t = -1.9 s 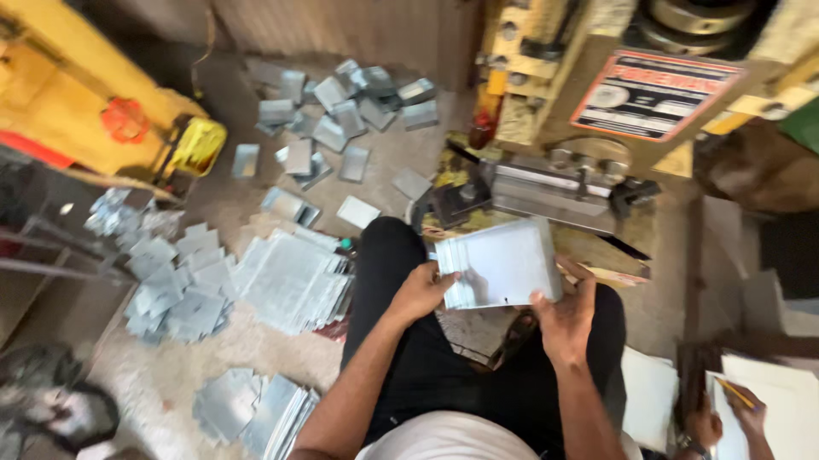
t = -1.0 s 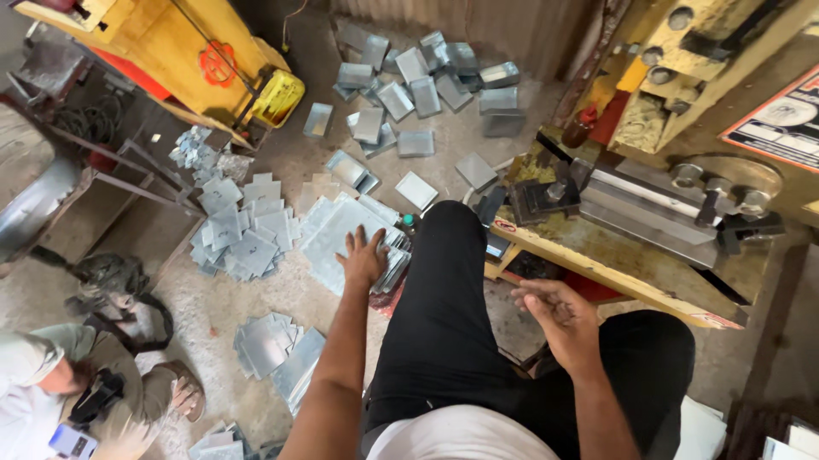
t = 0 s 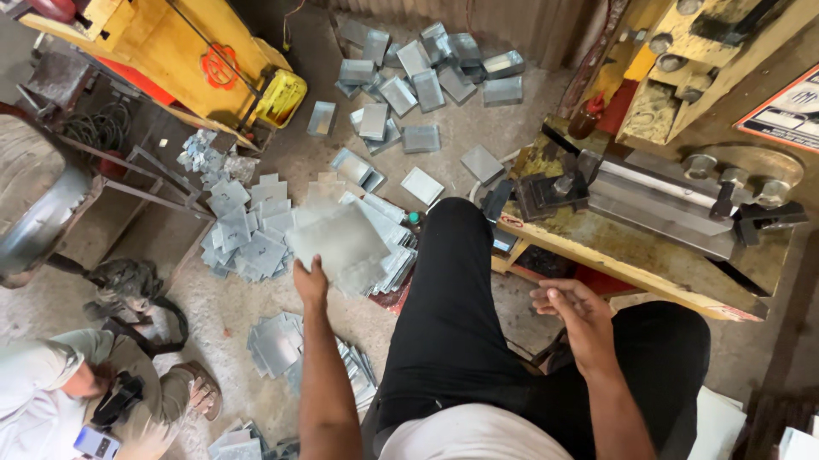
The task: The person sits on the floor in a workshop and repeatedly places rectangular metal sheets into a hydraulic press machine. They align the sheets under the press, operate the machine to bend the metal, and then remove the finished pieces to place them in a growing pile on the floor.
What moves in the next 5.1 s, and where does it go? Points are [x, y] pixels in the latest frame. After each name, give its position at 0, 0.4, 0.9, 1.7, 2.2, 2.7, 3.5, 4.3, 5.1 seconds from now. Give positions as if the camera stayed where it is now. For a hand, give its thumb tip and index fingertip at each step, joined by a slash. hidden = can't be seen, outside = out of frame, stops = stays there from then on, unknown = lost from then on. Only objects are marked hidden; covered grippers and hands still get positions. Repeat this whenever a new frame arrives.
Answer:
notched galvanized metal sheet: [338, 245] [306, 244] [338, 300] [345, 246] [324, 158] [465, 197] [612, 258] [630, 248] [651, 228]
left hand: [317, 248]/[298, 250] [282, 262]/[269, 258] [311, 308]/[307, 302] [321, 253]/[309, 252] [305, 188]/[287, 187] [417, 203]/[416, 186] [548, 267]/[546, 261] [564, 253]/[570, 248] [544, 228]/[576, 239]
right hand: [552, 293]/[542, 285] [560, 291]/[548, 286] [556, 296]/[543, 292] [582, 299]/[571, 295] [578, 302]/[565, 297] [577, 301]/[567, 284] [642, 320]/[636, 306] [666, 310]/[697, 285] [749, 308]/[710, 276]

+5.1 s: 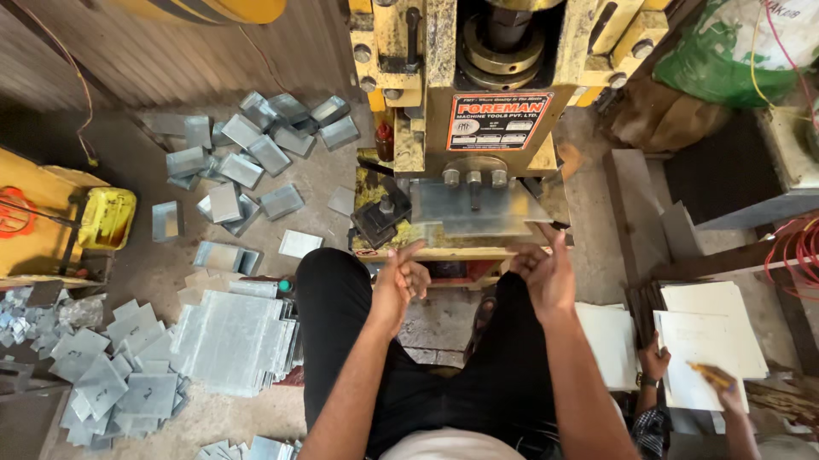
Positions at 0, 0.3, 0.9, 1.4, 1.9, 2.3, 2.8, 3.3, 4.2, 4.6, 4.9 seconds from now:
notched galvanized metal sheet: [473, 207] [479, 221] [471, 228] [463, 218] [475, 198] [501, 217] [464, 208] [470, 191] [468, 207] [463, 200] [462, 201]
left hand: [391, 249]/[424, 244] [403, 255]/[436, 245] [429, 256]/[431, 250] [415, 252]/[421, 235] [386, 243]/[416, 241] [423, 249]/[445, 243] [420, 245]/[422, 230] [448, 269]/[452, 269] [441, 256]/[414, 222] [424, 239]/[412, 211] [426, 236]/[410, 205]
right hand: [562, 237]/[531, 224] [530, 222]/[525, 210] [529, 262]/[538, 235] [513, 254]/[519, 222] [563, 224]/[532, 216] [537, 239]/[537, 220] [478, 252]/[473, 248] [486, 252]/[485, 242] [490, 243]/[521, 219] [485, 235]/[511, 211] [482, 230]/[510, 204]

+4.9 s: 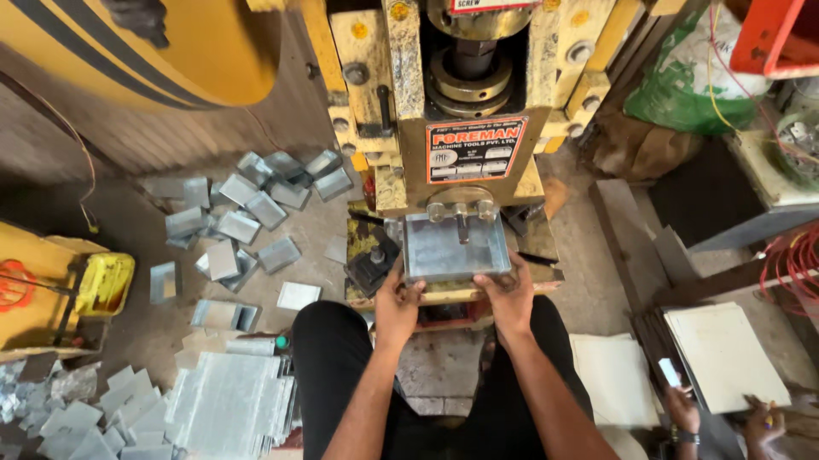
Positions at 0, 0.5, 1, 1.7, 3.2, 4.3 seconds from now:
notched galvanized metal sheet: [457, 247] [466, 243] [455, 302] [280, 236] stops
notched galvanized metal sheet: [227, 402] [227, 402] [227, 402] [227, 402] [371, 323] [458, 281]
left hand: [423, 284]/[406, 254] [426, 289]/[406, 247] [408, 332]/[403, 329] [280, 355]/[264, 337] [326, 348]/[337, 339] [413, 315]/[417, 301]
right hand: [477, 274]/[503, 247] [485, 270]/[501, 246] [499, 308]/[508, 282] [438, 365]/[426, 357] [467, 353]/[463, 316] [508, 316]/[515, 287]

